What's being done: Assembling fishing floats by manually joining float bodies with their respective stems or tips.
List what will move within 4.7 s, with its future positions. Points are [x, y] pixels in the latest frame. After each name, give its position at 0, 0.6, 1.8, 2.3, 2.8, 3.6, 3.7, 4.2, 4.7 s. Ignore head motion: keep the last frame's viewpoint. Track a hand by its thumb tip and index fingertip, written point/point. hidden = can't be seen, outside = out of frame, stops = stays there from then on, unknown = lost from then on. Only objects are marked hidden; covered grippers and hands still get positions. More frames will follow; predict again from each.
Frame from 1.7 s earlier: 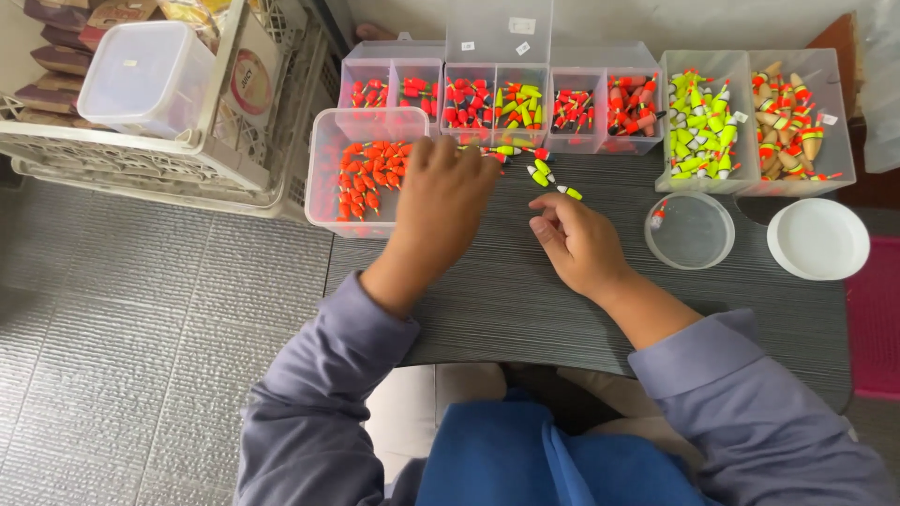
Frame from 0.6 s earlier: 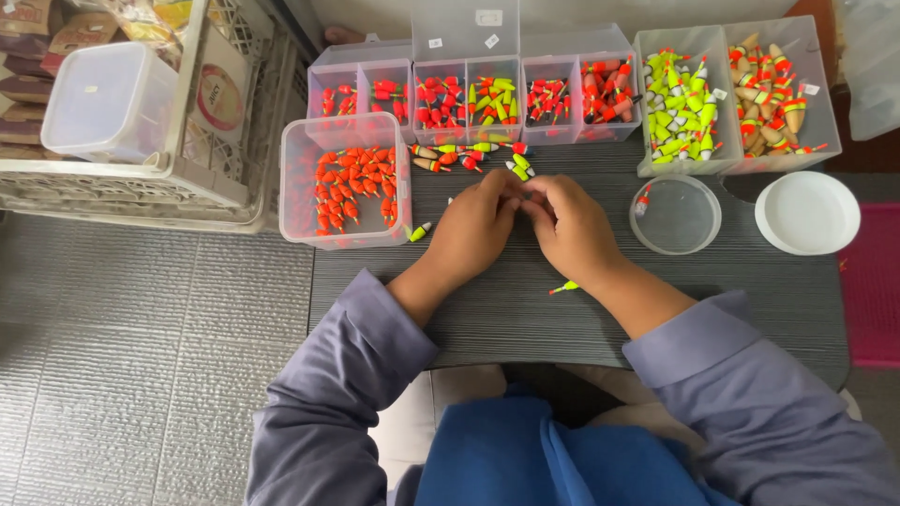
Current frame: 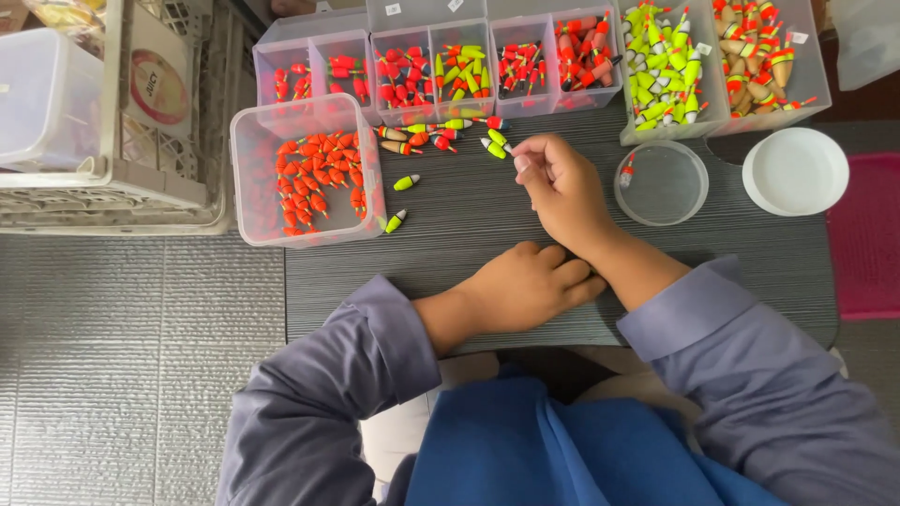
left hand: [578, 286]/[588, 284] [530, 202]/[532, 191] [497, 165]/[507, 187] [489, 159]/[508, 175] [494, 162]/[507, 182] [510, 181]/[506, 178] stops
right hand: [524, 161]/[519, 156] [531, 149]/[523, 153] [515, 166]/[521, 183] [524, 159]/[526, 178] stops

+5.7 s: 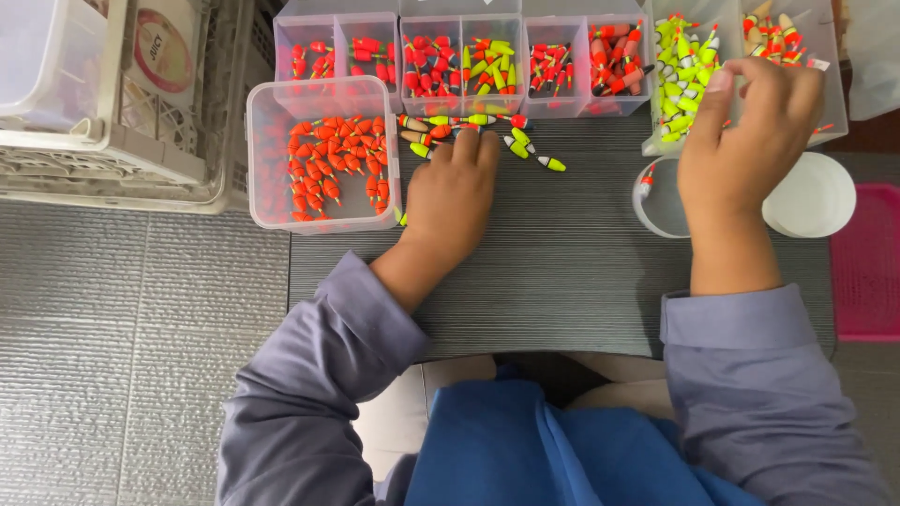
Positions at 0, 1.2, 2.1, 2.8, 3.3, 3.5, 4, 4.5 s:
left hand: [474, 171]/[483, 147] [526, 168]/[532, 157] [534, 184]/[533, 182] [537, 190]/[531, 182] [537, 192]/[532, 184] [517, 162]/[535, 189] [528, 168]/[535, 182] [530, 172]/[533, 177]
right hand: [730, 74]/[735, 66] [543, 177]/[543, 175] [546, 166]/[550, 191] [551, 164]/[547, 194] stops

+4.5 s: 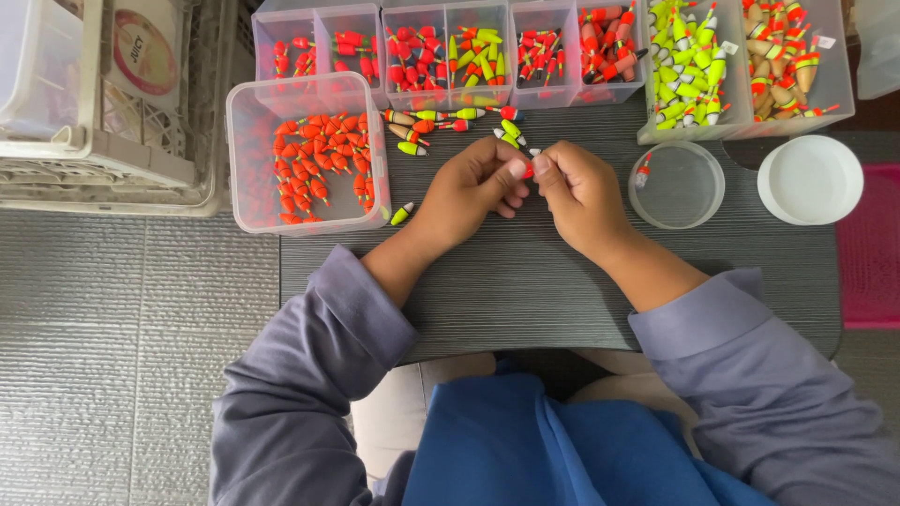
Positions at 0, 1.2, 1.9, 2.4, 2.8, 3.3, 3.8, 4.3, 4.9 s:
red float with white band: [527, 169] [527, 168] [527, 170] [445, 45] hidden hidden hidden hidden hidden
orange float: [423, 126] [423, 126] [423, 126] [423, 126] [418, 128] [522, 170] [528, 183] stops
left hand: [521, 164]/[526, 168] [511, 155]/[527, 178] [525, 176]/[526, 178] [529, 206]/[526, 204] [531, 208]/[526, 201] [510, 154]/[523, 175] [519, 167]/[528, 194] [524, 168]/[532, 183] [527, 175]/[530, 197]
right hand: [544, 151]/[539, 179] [544, 152]/[537, 177] [540, 152]/[541, 177] [449, 56]/[438, 58] [425, 135]/[427, 124] [527, 181]/[522, 163] [548, 175]/[543, 163] stops

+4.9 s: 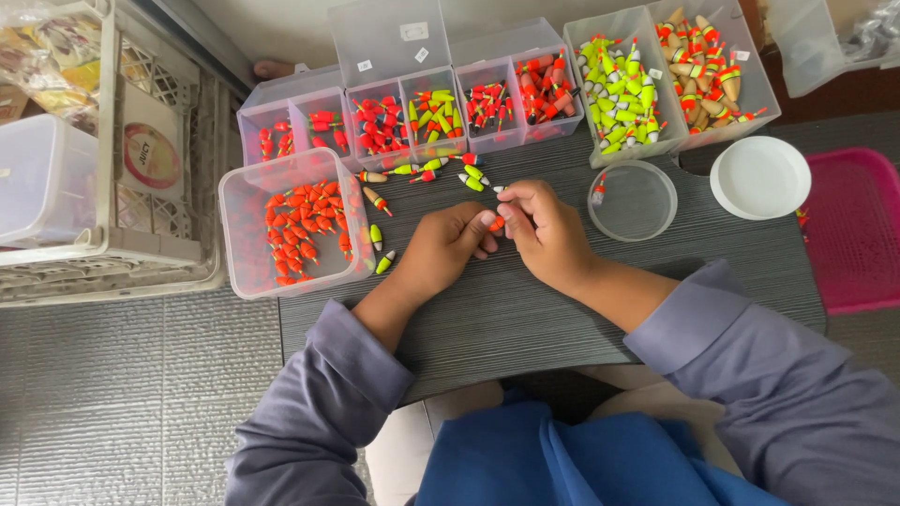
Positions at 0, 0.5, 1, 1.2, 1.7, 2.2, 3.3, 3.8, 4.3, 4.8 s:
striped wooden float: [375, 200] [375, 200] [375, 200] [375, 200] [375, 200] [375, 200] [371, 179] [488, 233] [493, 217] [497, 214]
left hand: [490, 213]/[498, 232] [491, 213]/[498, 222] [503, 225]/[503, 219] [494, 220]/[501, 231] [506, 233]/[499, 224] [499, 232]/[491, 218] [492, 224]/[494, 205] [484, 207]/[485, 238] [479, 202]/[490, 221] [486, 205]/[503, 211]
right hand: [505, 205]/[502, 196] [509, 203]/[503, 197] [512, 201]/[504, 195] [514, 199]/[506, 194] [511, 199]/[503, 195] [508, 198]/[498, 195] [393, 189]/[405, 187] [503, 233]/[502, 238] [509, 213]/[506, 223] [509, 210]/[506, 218]

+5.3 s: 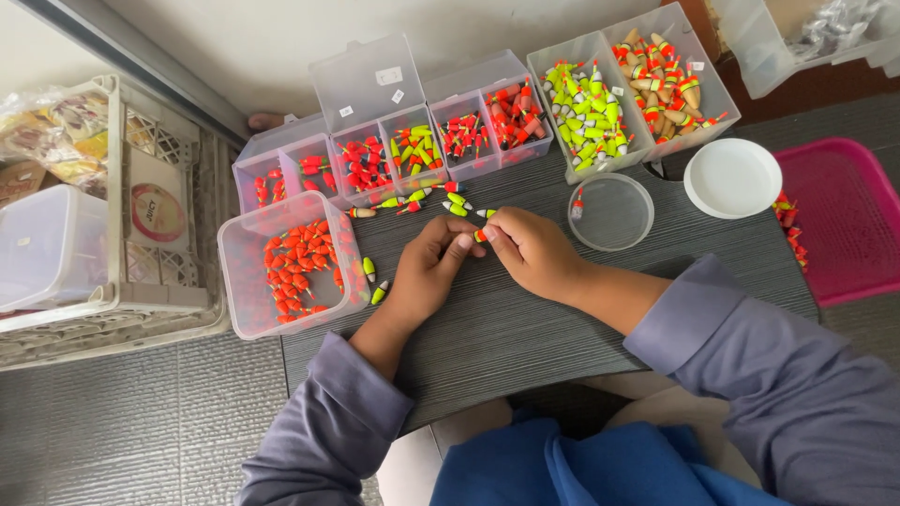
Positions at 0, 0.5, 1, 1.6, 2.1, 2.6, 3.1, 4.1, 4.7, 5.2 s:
striped wooden float: [478, 236] [478, 235] [479, 234] [475, 234] [475, 236] [481, 235] [477, 236] [550, 139] hidden hidden
yellow and white float: [487, 214] [487, 214] [487, 214] [487, 214] [487, 214] [487, 214] [487, 214] [487, 214] [479, 215] [465, 209]
left hand: [467, 237]/[479, 233] [473, 239]/[479, 232] [471, 239]/[477, 231] [477, 247]/[480, 227] [477, 247]/[476, 229] [471, 242]/[475, 231] [477, 247]/[470, 234] [464, 240]/[460, 234] [492, 279]/[494, 272] [498, 317]/[494, 317]
right hand: [490, 227]/[490, 236] [492, 223]/[493, 236] [492, 224]/[496, 238] [492, 218]/[494, 234] [492, 220]/[494, 239] [493, 218]/[497, 236] [495, 219]/[498, 239] [580, 137]/[582, 141] [473, 228]/[472, 206] [421, 223]/[422, 210]

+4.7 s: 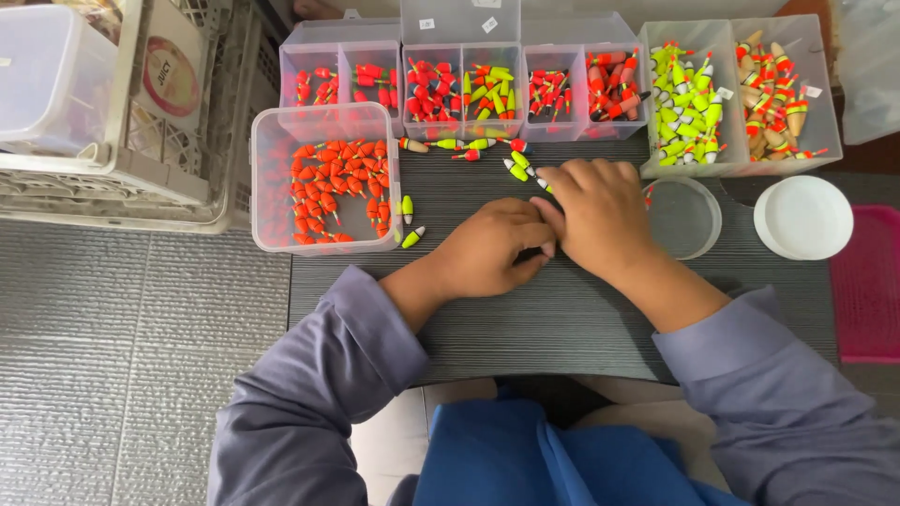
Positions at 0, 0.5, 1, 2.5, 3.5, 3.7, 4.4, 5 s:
red float with dark end: [470, 155] [470, 167] [551, 202] [544, 208] [547, 208] [547, 211] stops
yellow and white float: [546, 184] [535, 173] [524, 162] stops
left hand: [544, 256]/[550, 249] [543, 296]/[538, 296] [518, 194]/[536, 215] [527, 204]/[535, 223] [530, 202]/[533, 222] [531, 206]/[536, 231] stops
right hand: [536, 197]/[544, 173] [477, 176]/[482, 162] [554, 212]/[559, 196] [545, 213]/[544, 200] [549, 215]/[547, 197] [554, 211]/[549, 207] [562, 204]/[555, 231] [559, 210]/[552, 211]

